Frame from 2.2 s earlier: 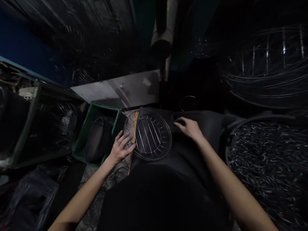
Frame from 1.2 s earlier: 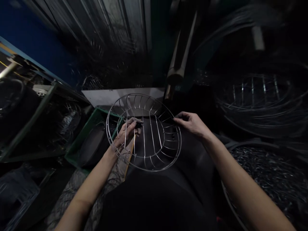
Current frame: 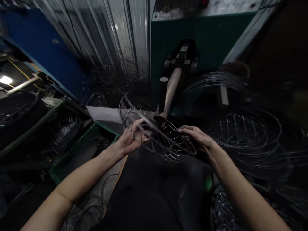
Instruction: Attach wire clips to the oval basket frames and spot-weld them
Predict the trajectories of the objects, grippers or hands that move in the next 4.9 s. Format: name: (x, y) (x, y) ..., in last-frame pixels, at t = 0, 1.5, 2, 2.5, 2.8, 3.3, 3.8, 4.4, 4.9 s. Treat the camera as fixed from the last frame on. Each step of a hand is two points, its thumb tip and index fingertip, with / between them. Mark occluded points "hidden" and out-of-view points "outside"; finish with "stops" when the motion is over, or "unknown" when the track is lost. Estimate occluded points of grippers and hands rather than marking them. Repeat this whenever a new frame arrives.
oval wire basket frame: (156, 132) (148, 145) (144, 143) (148, 143) (145, 141) (146, 141) stops
left hand: (144, 118)/(146, 123) (143, 129)/(144, 137) (141, 128)/(143, 134) (141, 128)/(145, 134) (140, 128)/(143, 133) (140, 127)/(143, 131) (138, 128)/(142, 130) (140, 128)/(146, 129) (140, 129)/(147, 130)
right hand: (177, 131)/(180, 134) (170, 129)/(178, 121) (171, 128)/(175, 121) (171, 128)/(173, 126) (170, 126)/(172, 124) (173, 130)/(173, 128) (171, 127)/(172, 126) (174, 130)/(175, 127) (173, 128)/(180, 123)

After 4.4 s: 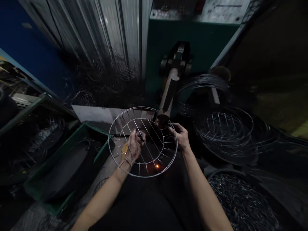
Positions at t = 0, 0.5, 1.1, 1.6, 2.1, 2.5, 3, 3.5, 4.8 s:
left hand: (136, 127)/(141, 128) (136, 129)/(142, 129) (135, 127)/(140, 128) (131, 126)/(137, 127) (134, 127)/(136, 129) (135, 128)/(136, 130) (133, 130)/(136, 132) (137, 133)/(138, 136) (141, 135)/(140, 137)
right hand: (169, 128)/(169, 126) (167, 127)/(172, 121) (166, 126)/(174, 119) (163, 126)/(171, 118) (170, 130)/(170, 125) (164, 125)/(164, 123) (163, 125)/(164, 123) (168, 129)/(167, 126) (169, 129)/(170, 127)

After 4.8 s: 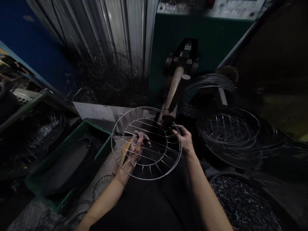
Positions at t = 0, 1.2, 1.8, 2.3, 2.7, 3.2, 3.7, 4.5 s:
left hand: (143, 135)/(142, 136) (140, 132)/(141, 137) (136, 133)/(138, 136) (139, 134)/(141, 137) (144, 140)/(140, 138) (140, 125)/(146, 131) (143, 135)/(150, 133) (143, 135)/(149, 133)
right hand: (171, 129)/(172, 126) (170, 126)/(172, 123) (171, 129)/(172, 125) (170, 125)/(170, 124) (170, 125)/(170, 124) (171, 129)/(174, 128) (169, 126)/(174, 118) (167, 125)/(172, 115)

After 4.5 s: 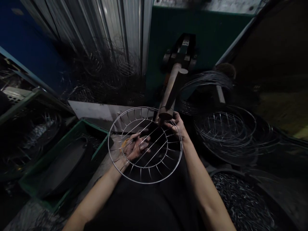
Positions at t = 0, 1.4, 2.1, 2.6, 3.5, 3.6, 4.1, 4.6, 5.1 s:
left hand: (141, 134)/(148, 132) (139, 137)/(142, 140) (141, 136)/(144, 138) (142, 137)/(146, 137) (143, 138)/(148, 136) (143, 137)/(148, 137) (142, 135)/(146, 136) stops
right hand: (166, 124)/(170, 113) (169, 130)/(168, 127) (169, 129)/(167, 127) (171, 130)/(169, 127) (170, 129)/(168, 126) (170, 128)/(168, 125) (169, 127)/(169, 125) (167, 126)/(166, 124) (168, 124)/(167, 123)

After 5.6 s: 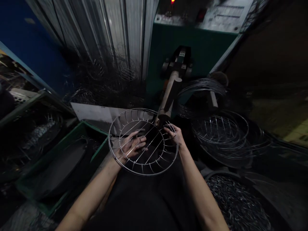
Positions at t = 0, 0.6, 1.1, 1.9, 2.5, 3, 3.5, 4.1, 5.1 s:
oval wire basket frame: (143, 142) (143, 141) (142, 144) (142, 142) (138, 142) (139, 141) (139, 139) (137, 141) (140, 140)
left hand: (139, 134)/(143, 135) (139, 133)/(144, 131) (138, 135)/(143, 133) (138, 134)/(143, 130) (135, 134)/(139, 136) (136, 133)/(139, 135) (135, 132)/(139, 134) (134, 133)/(137, 135) (136, 131)/(141, 133)
right hand: (163, 128)/(163, 128) (163, 126)/(163, 125) (168, 130)/(167, 128) (164, 125)/(168, 123) (161, 128)/(167, 122) (163, 129)/(162, 127) (163, 127)/(162, 127) (166, 128)/(165, 124) (169, 130)/(168, 126)

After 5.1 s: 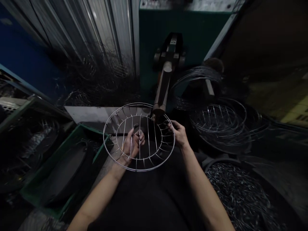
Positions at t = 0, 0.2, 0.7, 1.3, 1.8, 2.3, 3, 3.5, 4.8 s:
oval wire basket frame: (139, 137) (142, 139) (145, 142) (145, 139) (143, 139) (142, 138) stops
left hand: (135, 128)/(140, 130) (136, 129)/(141, 133) (139, 133)/(142, 133) (139, 130)/(141, 130) (137, 129)/(141, 129) stops

